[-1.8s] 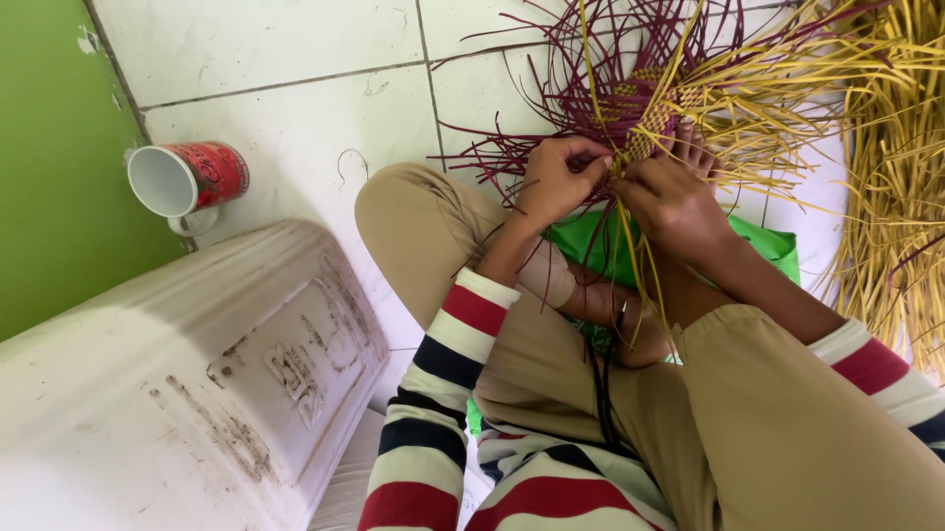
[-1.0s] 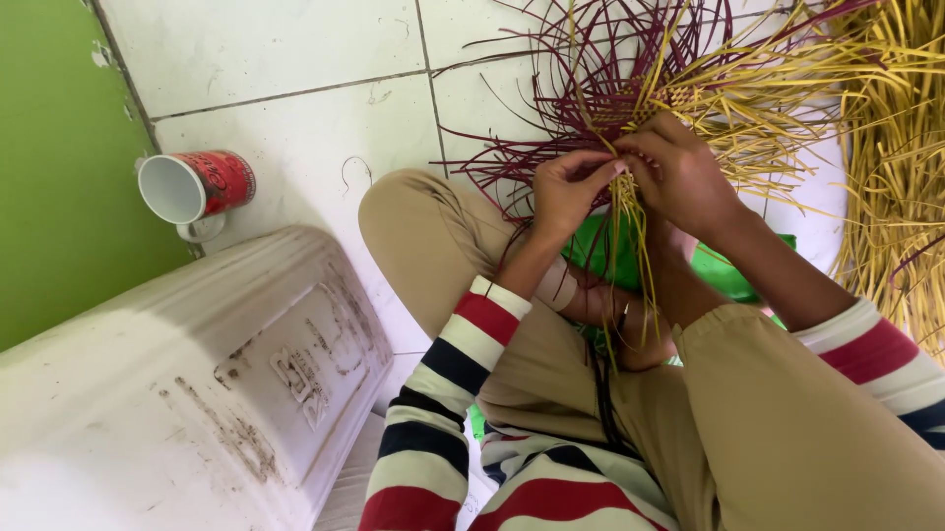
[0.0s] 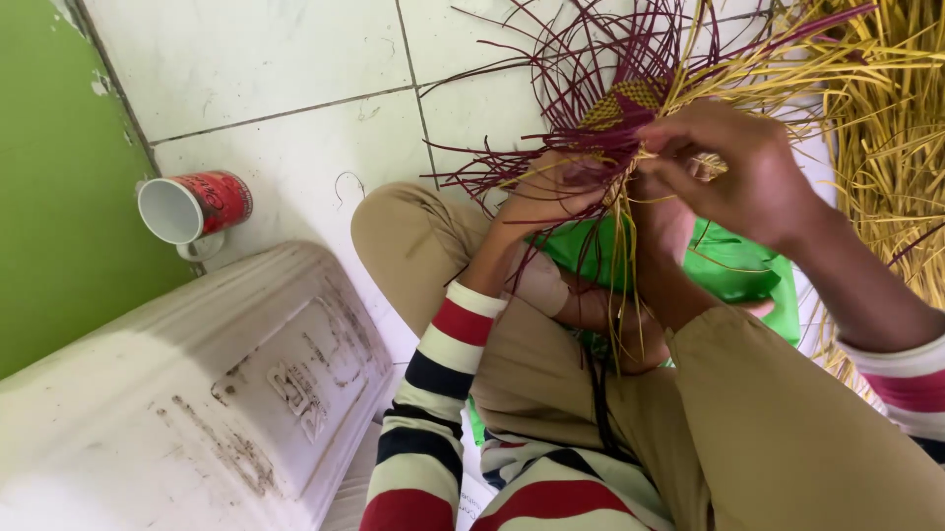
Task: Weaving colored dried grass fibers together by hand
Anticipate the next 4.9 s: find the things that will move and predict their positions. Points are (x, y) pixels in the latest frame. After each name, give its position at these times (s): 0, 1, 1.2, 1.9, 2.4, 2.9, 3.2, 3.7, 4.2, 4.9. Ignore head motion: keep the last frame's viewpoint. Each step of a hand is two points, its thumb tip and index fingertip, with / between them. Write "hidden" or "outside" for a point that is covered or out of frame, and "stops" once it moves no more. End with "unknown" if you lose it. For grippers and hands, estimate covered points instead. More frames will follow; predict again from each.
left hand: (610, 187)/(619, 172) (602, 165)/(588, 166) (610, 173)/(605, 169) (608, 176)/(597, 175) (602, 176)/(585, 162) (610, 178)/(597, 169) (613, 180)/(611, 175) (608, 178)/(601, 169) (608, 176)/(606, 168) (604, 170)/(603, 166)
right hand: (647, 167)/(643, 140) (627, 167)/(616, 163) (627, 167)/(616, 162) (630, 156)/(620, 151) (628, 160)/(621, 152) (622, 172)/(614, 163) (621, 176)/(607, 167) (622, 168)/(618, 155) (633, 185)/(612, 146) (628, 189)/(618, 188)

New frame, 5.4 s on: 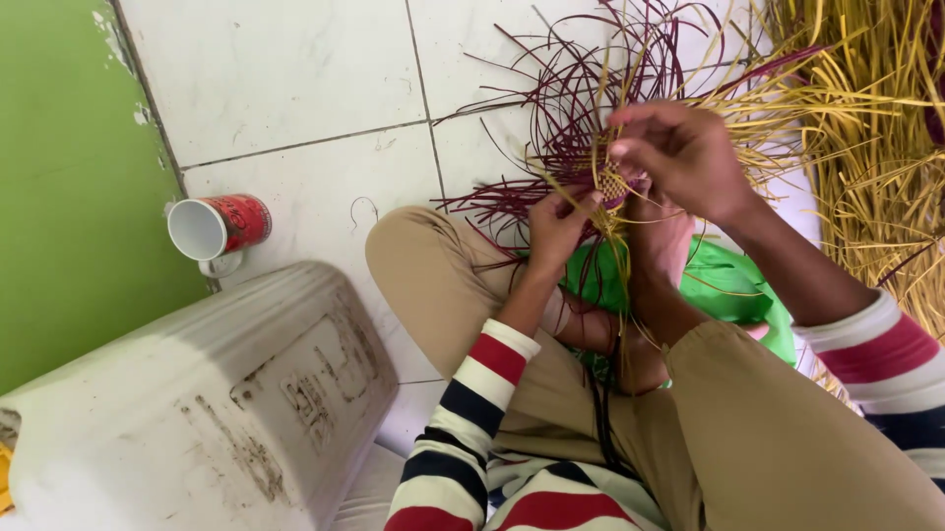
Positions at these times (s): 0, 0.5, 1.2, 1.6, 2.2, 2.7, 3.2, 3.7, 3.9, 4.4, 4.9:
right hand: (615, 152)/(613, 121) (610, 193)/(598, 187) (628, 167)/(619, 150) (625, 194)/(613, 181) (606, 177)/(600, 163) (614, 188)/(611, 179) (621, 198)/(618, 190) (611, 231)/(605, 223) (614, 230)/(608, 226) (624, 195)/(622, 188) (599, 224)/(610, 211)

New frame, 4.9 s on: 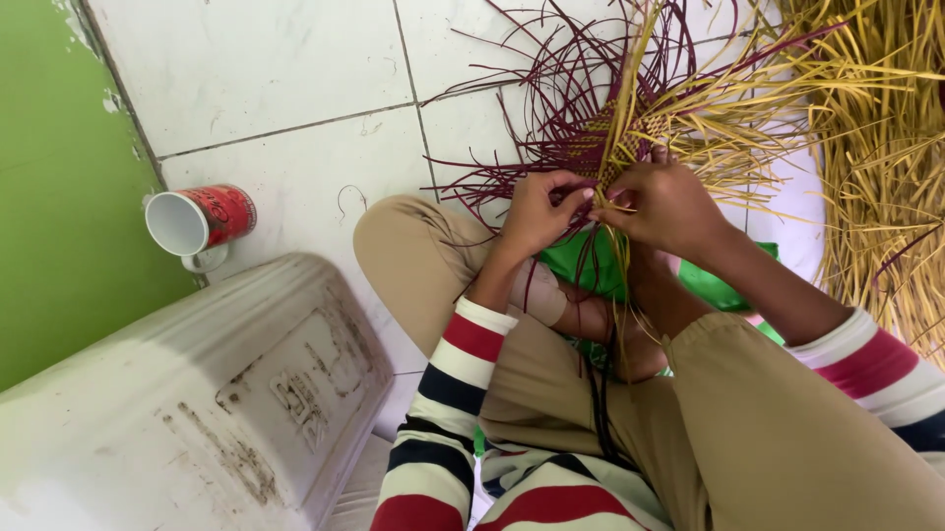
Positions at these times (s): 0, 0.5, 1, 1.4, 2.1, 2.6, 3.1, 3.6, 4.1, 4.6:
right hand: (600, 212)/(611, 197) (613, 199)/(605, 185) (607, 176)/(600, 168) (614, 184)/(601, 173) (608, 172)/(600, 166) (604, 165)/(598, 160) (600, 168)/(595, 165) (614, 201)/(611, 187) (611, 179)/(601, 170) (627, 163)/(616, 155)

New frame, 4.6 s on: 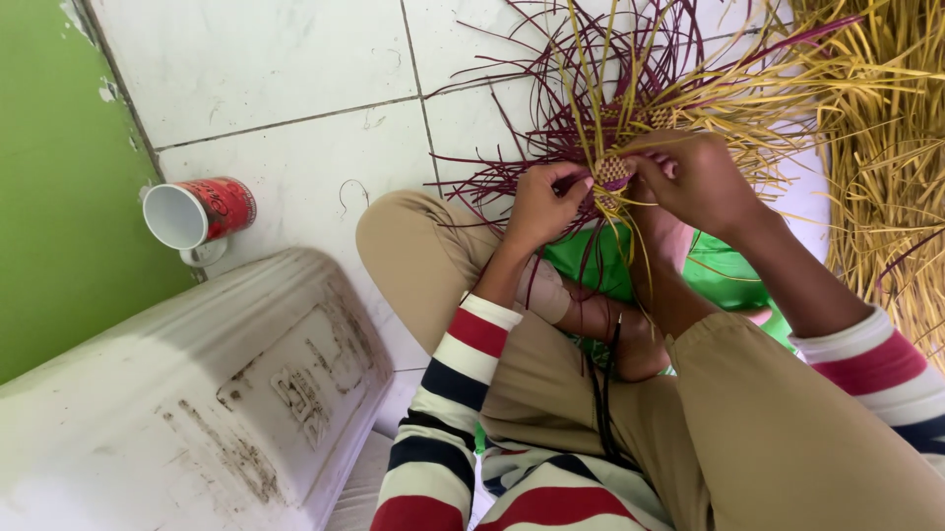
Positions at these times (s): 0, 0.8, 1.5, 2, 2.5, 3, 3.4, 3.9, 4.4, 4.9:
right hand: (634, 161)/(623, 153) (632, 171)/(644, 159) (632, 174)/(643, 158) (624, 179)/(639, 161) (621, 180)/(640, 159) (616, 180)/(638, 158) (612, 180)/(637, 159) (596, 177)/(607, 162) (613, 209)/(607, 199) (601, 172)/(615, 147)

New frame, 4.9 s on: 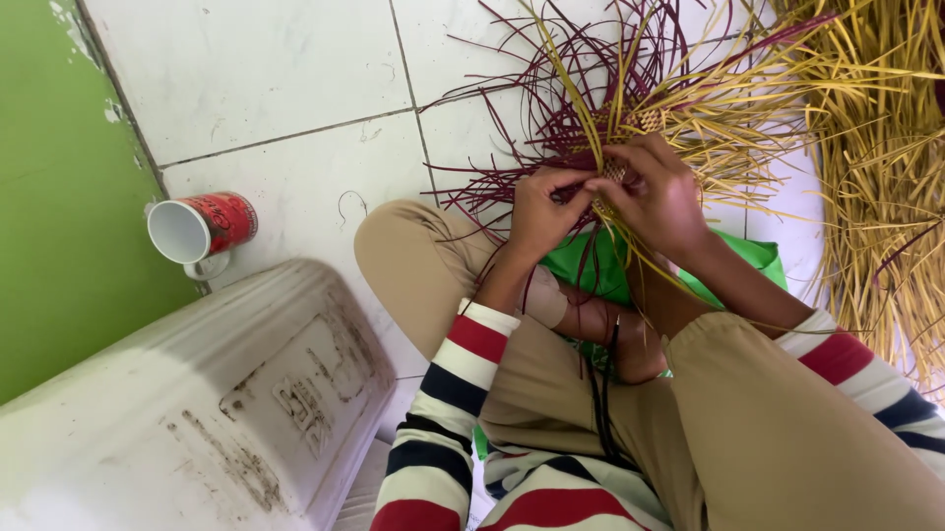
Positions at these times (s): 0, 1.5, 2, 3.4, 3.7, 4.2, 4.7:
left hand: (595, 185)/(599, 174) (599, 180)/(596, 172) (607, 176)/(594, 167) (610, 172)/(601, 169) (615, 178)/(605, 168) (608, 165)/(603, 170) (609, 162)/(601, 154)
right hand: (593, 177)/(606, 152) (644, 116)/(643, 114) (626, 162)/(636, 160) (613, 162)/(605, 152) (603, 167)/(606, 159) (609, 189)/(608, 182) (615, 156)/(603, 149)

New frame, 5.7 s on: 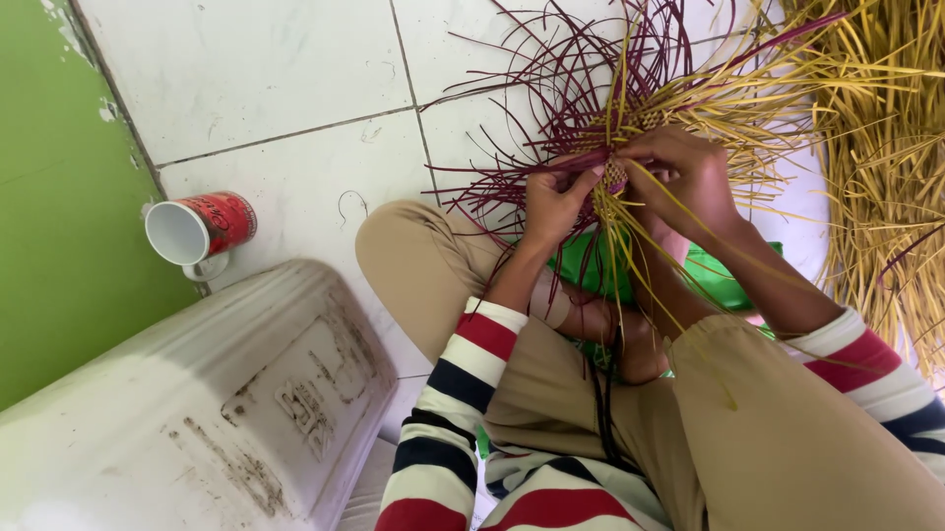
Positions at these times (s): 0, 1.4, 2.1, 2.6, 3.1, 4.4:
left hand: (602, 167)/(600, 154) (609, 154)/(612, 142) (601, 153)/(607, 143) (612, 151)/(605, 138) stops
right hand: (625, 163)/(621, 156) (622, 152)/(616, 138) (619, 169)/(612, 161) (626, 186)/(612, 188) (642, 136)/(631, 113) (612, 156)/(603, 140)

